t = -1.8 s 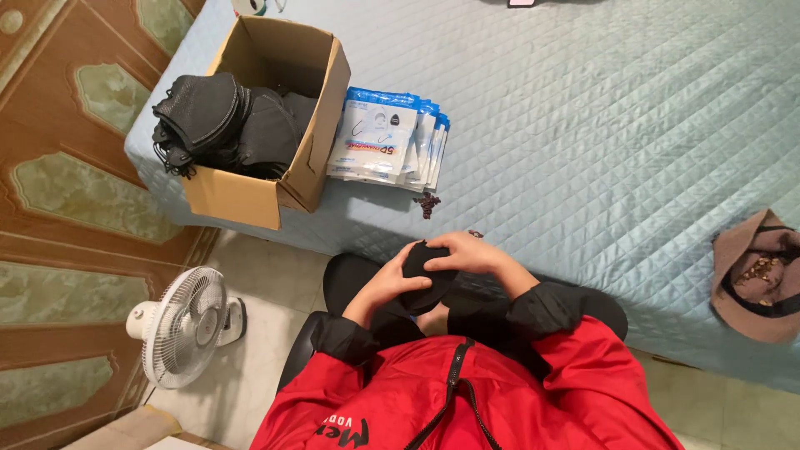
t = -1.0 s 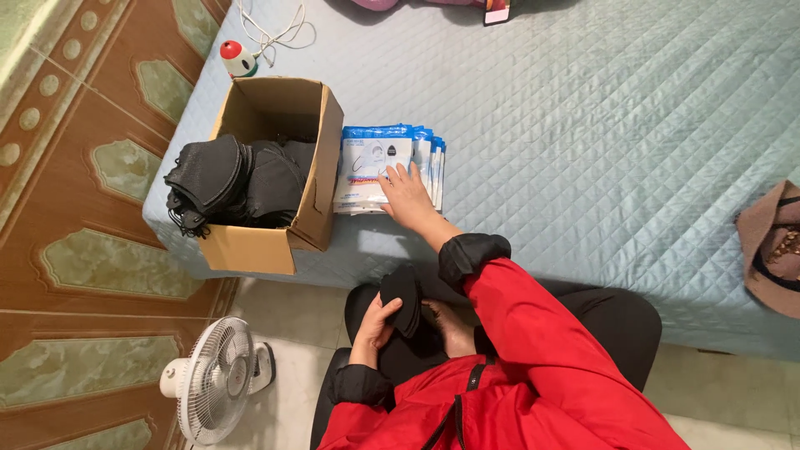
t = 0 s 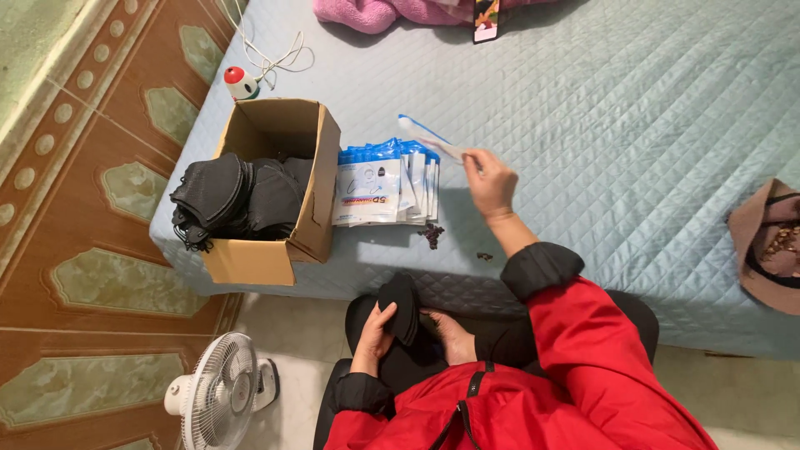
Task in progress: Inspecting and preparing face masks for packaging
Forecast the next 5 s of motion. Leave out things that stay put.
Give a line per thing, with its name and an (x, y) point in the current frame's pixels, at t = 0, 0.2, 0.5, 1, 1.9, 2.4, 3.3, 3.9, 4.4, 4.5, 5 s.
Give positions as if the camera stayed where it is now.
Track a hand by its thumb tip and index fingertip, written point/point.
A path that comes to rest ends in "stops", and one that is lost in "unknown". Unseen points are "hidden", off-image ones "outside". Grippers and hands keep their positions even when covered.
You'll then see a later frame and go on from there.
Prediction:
stack of black face masks: (400, 306) (401, 310) (438, 305) (506, 300) (489, 306) (489, 309) hidden hidden hidden hidden hidden
white and blue mask pouch: (430, 138) (498, 149) (529, 220) (544, 241) (541, 250) (534, 258) (510, 255) (541, 253) (507, 266) stops
left hand: (396, 302)/(393, 287) (397, 305)/(394, 289) (436, 300)/(433, 281) (511, 292)/(510, 271) (495, 281)/(480, 258) (493, 283)/(489, 266) (509, 283)/(503, 271) (483, 284)/(488, 263) (474, 274)/(475, 272) (471, 271)/(471, 271) (468, 268)/(449, 253)
right hand: (467, 155)/(464, 154) (526, 179)/(526, 179) (537, 241)/(539, 243) (532, 272)/(533, 276) (511, 287)/(513, 290) (503, 292)/(506, 297) (525, 302)/(556, 263) (530, 270)/(530, 261) (514, 286)/(512, 274) (526, 277)/(519, 275) (519, 278)/(528, 294)

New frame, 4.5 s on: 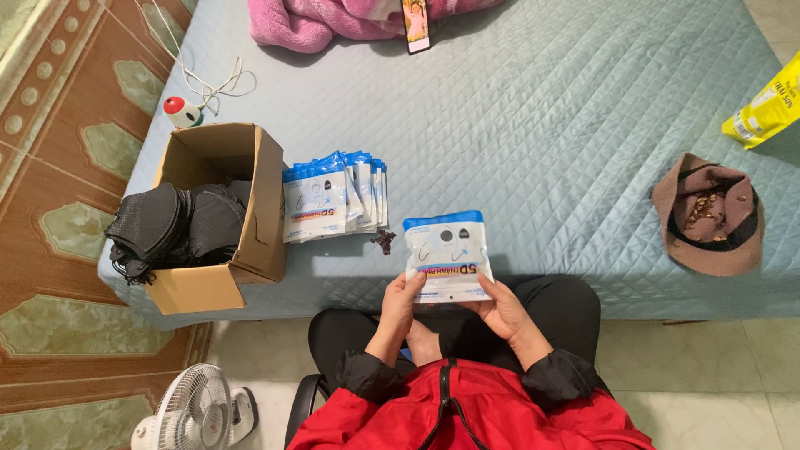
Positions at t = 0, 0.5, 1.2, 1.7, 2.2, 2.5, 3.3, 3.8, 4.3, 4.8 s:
white and blue mask pouch: (448, 257) (453, 261) (439, 296) (462, 265) (567, 171) (562, 166) stops
left hand: (424, 275)/(425, 275) (420, 272)/(403, 260) (399, 266)/(401, 287) (372, 267)/(388, 274) (336, 303)/(353, 311) (322, 315)/(339, 323) (348, 303)/(354, 306) (380, 262)/(373, 253) (381, 263)/(374, 263) (406, 277)/(402, 273)
right hand: (474, 274)/(468, 273) (472, 276)/(482, 290) (470, 284)/(479, 304) (489, 262)/(490, 277) (577, 189)/(578, 183) (564, 189)/(568, 187) (545, 200)/(540, 207) (509, 223)/(506, 230) stops

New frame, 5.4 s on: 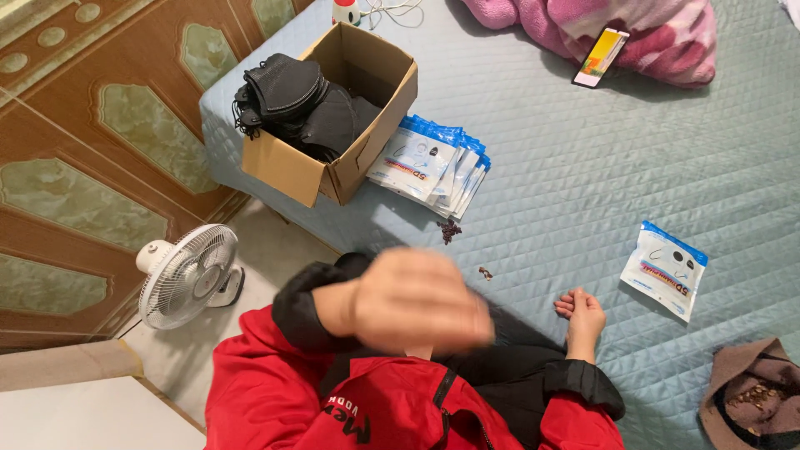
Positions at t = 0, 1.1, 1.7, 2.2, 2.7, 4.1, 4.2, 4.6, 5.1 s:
stack of black face masks: (285, 86) (281, 84) (289, 46) (482, 196) (566, 289) stops
left hand: (448, 334)/(482, 337) (296, 97)/(296, 76) (271, 71)/(257, 28) (452, 200)/(467, 171) (560, 312)/(574, 306) (535, 281)/(534, 263) (533, 279)/(532, 271) (535, 281)/(535, 263) (530, 281)/(529, 272)
right hand: (582, 288)/(573, 291) (578, 285)/(570, 289) (580, 282)/(569, 287) (546, 281)/(520, 290) (601, 290)/(554, 281) (581, 290)/(560, 285) (578, 290)/(560, 286) (572, 291)/(564, 287) (570, 292)/(564, 285)

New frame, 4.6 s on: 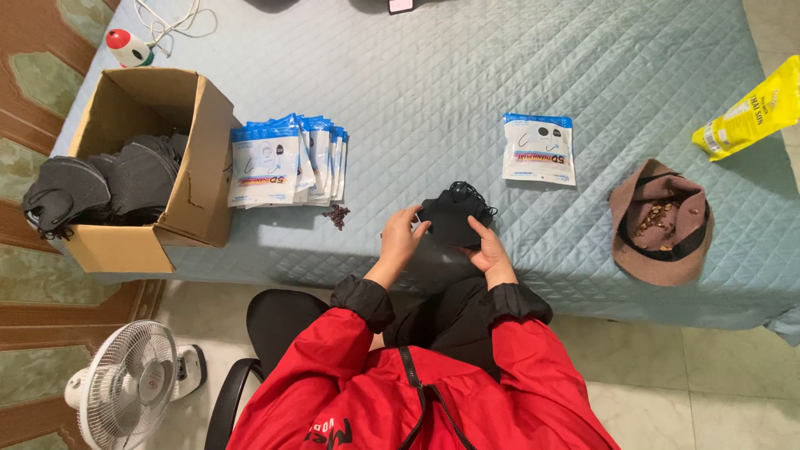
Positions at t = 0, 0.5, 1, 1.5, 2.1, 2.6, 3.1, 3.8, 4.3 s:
stack of black face masks: (455, 215) (455, 219) (457, 216) (457, 217) (457, 217) (456, 217) (476, 211) (471, 214) (468, 216)
left hand: (428, 224)/(421, 209) (426, 226)/(421, 219) (427, 226)/(423, 214) (427, 226)/(424, 208) (422, 219)/(424, 211) (426, 224)/(427, 218) (388, 197)/(387, 194) (399, 239)/(400, 234) (367, 238)/(372, 236)
right hand: (467, 215)/(461, 214) (462, 218)/(458, 213) (466, 216)/(462, 214) (465, 216)/(459, 219) (464, 216)/(460, 216) (466, 213)/(462, 218) (486, 210)/(482, 209) (477, 215)/(478, 214) (474, 218)/(475, 219)

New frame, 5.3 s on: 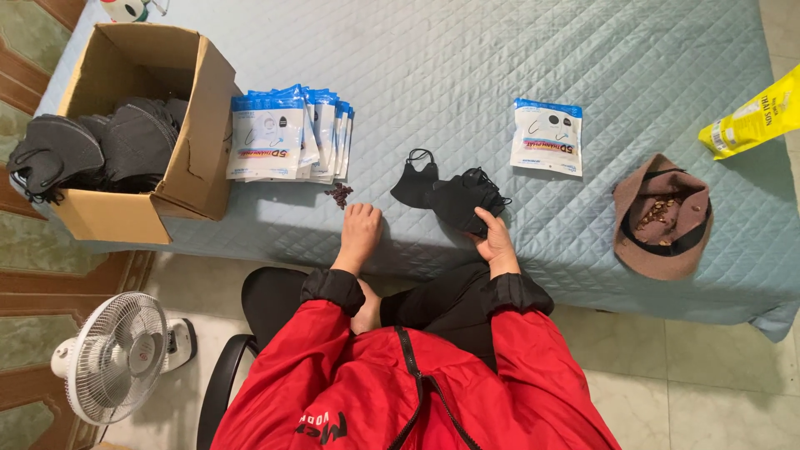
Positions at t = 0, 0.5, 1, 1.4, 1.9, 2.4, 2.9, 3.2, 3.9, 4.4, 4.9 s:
pile of white and blue pouches: (289, 135) (289, 135) (289, 135) (289, 135) (289, 135) (289, 135) (289, 135) (287, 133) (307, 147) stops
stack of black face masks: (469, 201) (463, 203) (486, 196) (478, 196) (478, 200) stops
single black face mask: hidden hidden (429, 175) (422, 186) (411, 188) stops
left hand: (378, 220)/(376, 220) (428, 207)/(419, 198) (408, 178)/(404, 173) (400, 191)/(393, 180) (379, 189)/(381, 184) (351, 194)/(349, 192) (307, 181)/(279, 156) (304, 190)/(296, 145) (339, 180)/(344, 171) (352, 212)/(340, 170) (349, 284)/(353, 275)

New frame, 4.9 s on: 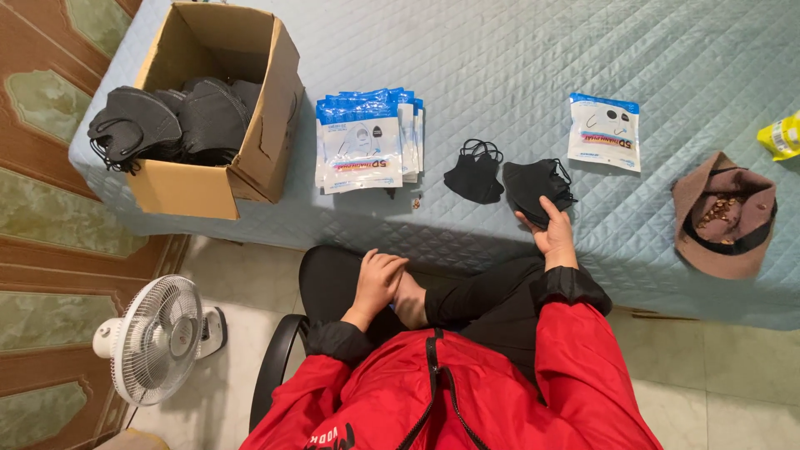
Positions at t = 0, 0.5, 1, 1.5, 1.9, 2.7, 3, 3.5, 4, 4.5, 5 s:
stack of black face masks: (536, 189) (534, 187) (523, 159) (524, 169) (533, 168) (524, 186) (517, 190) (517, 187) (533, 184) (539, 177) (516, 177)
single black face mask: hidden hidden hidden hidden hidden hidden hidden hidden (505, 164) (470, 177) (471, 177)
left hand: (405, 269)/(410, 260) (354, 275)/(355, 268) (283, 309)/(282, 341) (291, 298)/(289, 320) (283, 307)/(281, 337) (437, 226)/(436, 218) (488, 193)/(478, 163) (481, 184)/(482, 175) (475, 165)/(476, 158) (442, 174)/(447, 165) (464, 201)/(460, 155)
right hand: (540, 195)/(541, 195) (538, 195)/(539, 192) (530, 164)/(526, 157) (528, 174)/(524, 173) (553, 176)/(541, 172) (535, 193)/(528, 190) (529, 197)/(524, 194) (527, 193)/(524, 191) (533, 189)/(531, 185) (544, 186)/(543, 184) (523, 184)/(519, 180)

